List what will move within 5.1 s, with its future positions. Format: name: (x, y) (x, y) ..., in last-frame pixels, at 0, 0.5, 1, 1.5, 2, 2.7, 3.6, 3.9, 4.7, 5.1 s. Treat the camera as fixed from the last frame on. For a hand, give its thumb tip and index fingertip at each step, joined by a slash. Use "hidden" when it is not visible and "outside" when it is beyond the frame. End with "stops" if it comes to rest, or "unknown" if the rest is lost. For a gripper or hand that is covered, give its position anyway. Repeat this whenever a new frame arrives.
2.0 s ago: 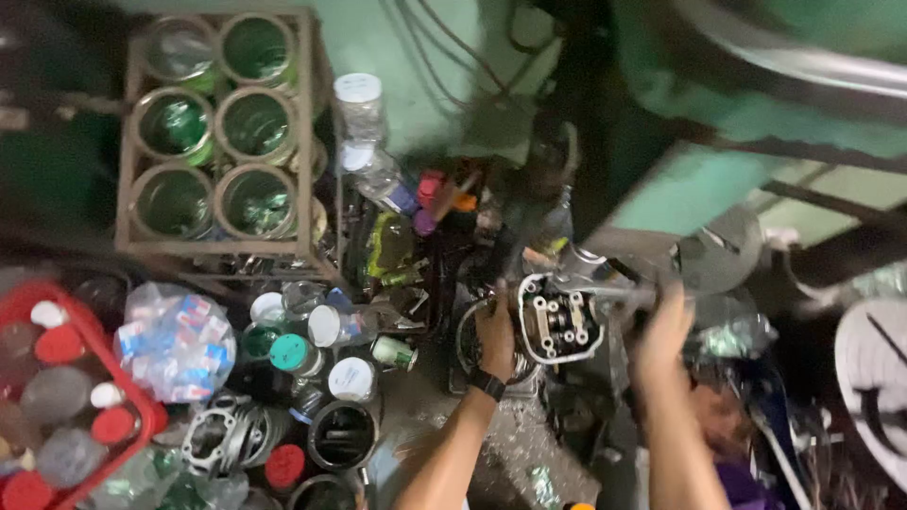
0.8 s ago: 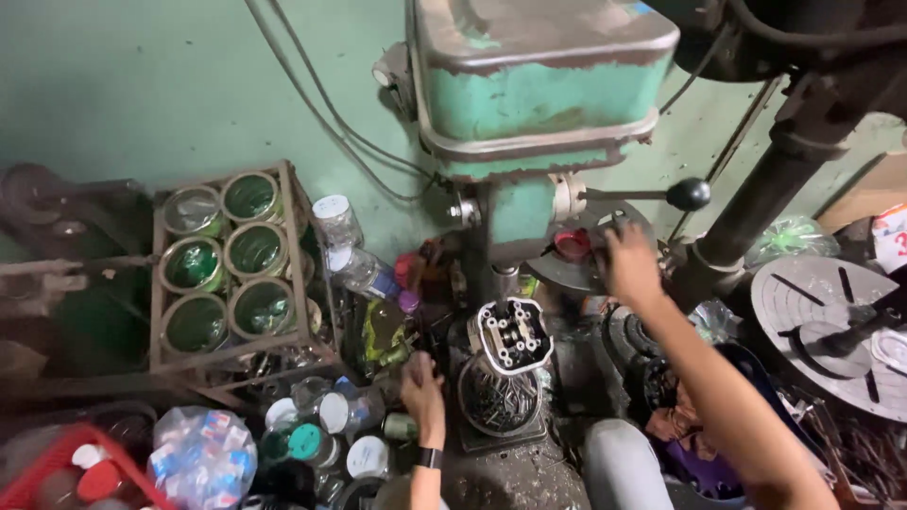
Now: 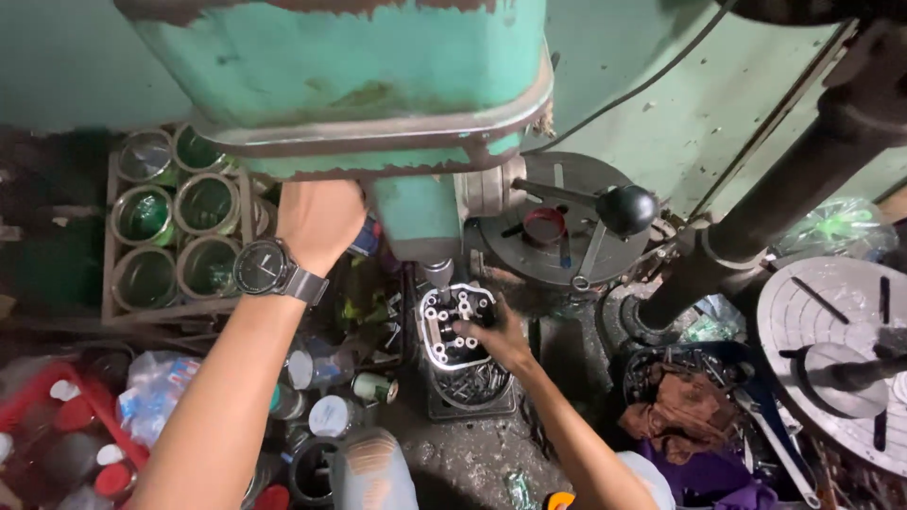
metal engine cylinder head: (459, 326) (440, 326) (445, 329) (445, 329) (474, 326) (482, 337) (460, 341) stops
left hand: (357, 188)/(349, 185) (540, 286)/(536, 251) (528, 251)/(532, 243) (536, 257)/(533, 233) (374, 329)/(432, 307) (424, 318)/(452, 315) (405, 318)/(431, 315) (405, 315)/(435, 313) stops
right hand: (458, 326)/(480, 293) (465, 333)/(476, 305) (458, 327)/(471, 302) (458, 326)/(467, 303) (472, 328)/(488, 292) (471, 339)/(482, 302) (450, 341)/(461, 314) stops

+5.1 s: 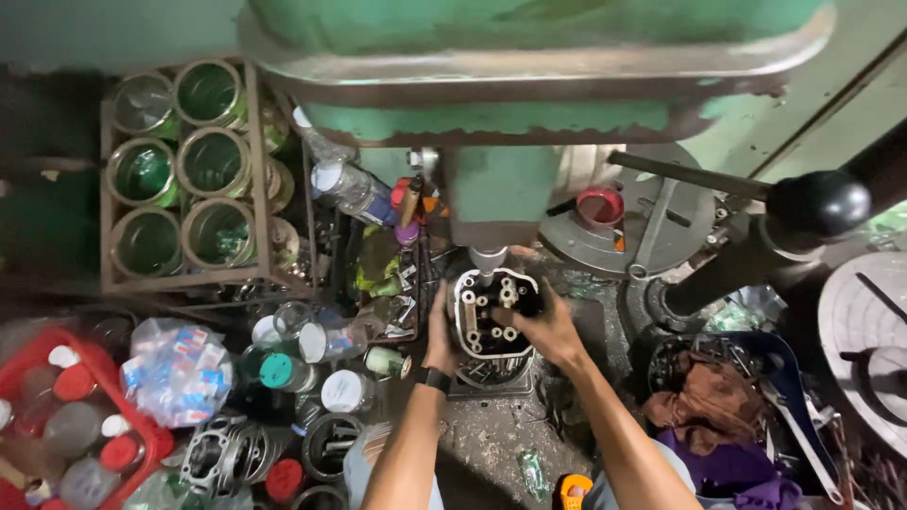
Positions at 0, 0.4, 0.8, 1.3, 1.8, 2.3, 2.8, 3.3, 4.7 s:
metal engine cylinder head: (497, 313) (495, 320) (490, 325) (485, 318) (461, 310) (509, 311) (509, 312) stops
left hand: (444, 285)/(476, 283) (486, 329)/(474, 309) (594, 233)/(598, 216) (591, 234)/(596, 224) (563, 291)/(574, 267) (446, 289)/(453, 291) (441, 292)/(476, 282) stops
right hand: (497, 314)/(506, 281) (503, 325)/(518, 283) (507, 323)/(508, 296) (503, 316)/(522, 294) (508, 325)/(502, 294) (507, 313)/(516, 277) (511, 313)/(522, 280) (509, 319)/(539, 277) (504, 319)/(515, 289)

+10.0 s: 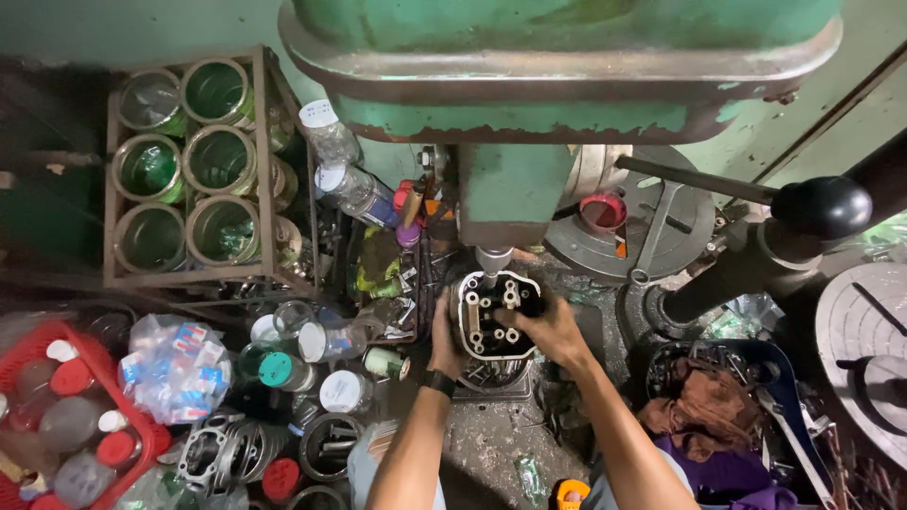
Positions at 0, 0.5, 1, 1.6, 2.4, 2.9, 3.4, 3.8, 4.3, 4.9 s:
metal engine cylinder head: (500, 315) (499, 316) (497, 315) (479, 315) (485, 316) (486, 302) (503, 314) stops
left hand: (443, 292)/(469, 286) (444, 290)/(473, 286) (444, 291)/(472, 287) (622, 270)/(623, 244) (591, 234)/(596, 221) (420, 328)/(498, 309) (446, 285)/(476, 283) stops

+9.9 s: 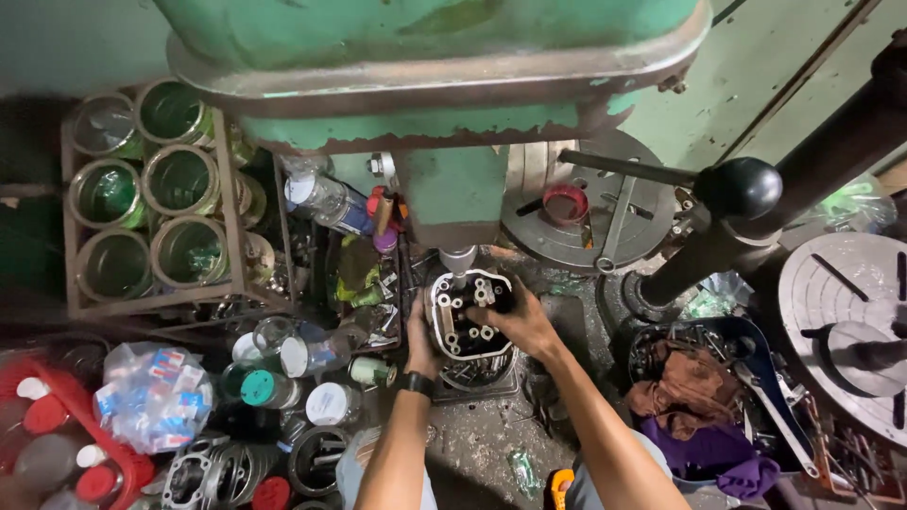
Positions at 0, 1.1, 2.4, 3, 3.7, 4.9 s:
metal engine cylinder head: (472, 315) (478, 296) (459, 312) (459, 311) (448, 311) (448, 309)
left hand: (420, 292)/(445, 290) (362, 321)/(356, 306) (407, 293)/(433, 287) (407, 294)/(428, 287) (541, 222)/(544, 207) (548, 226)/(552, 217)
right hand: (471, 315)/(485, 276) (480, 295)/(489, 268) (458, 311)/(469, 271) (459, 310)/(472, 278) (469, 310)/(472, 298) (464, 317)/(470, 300)

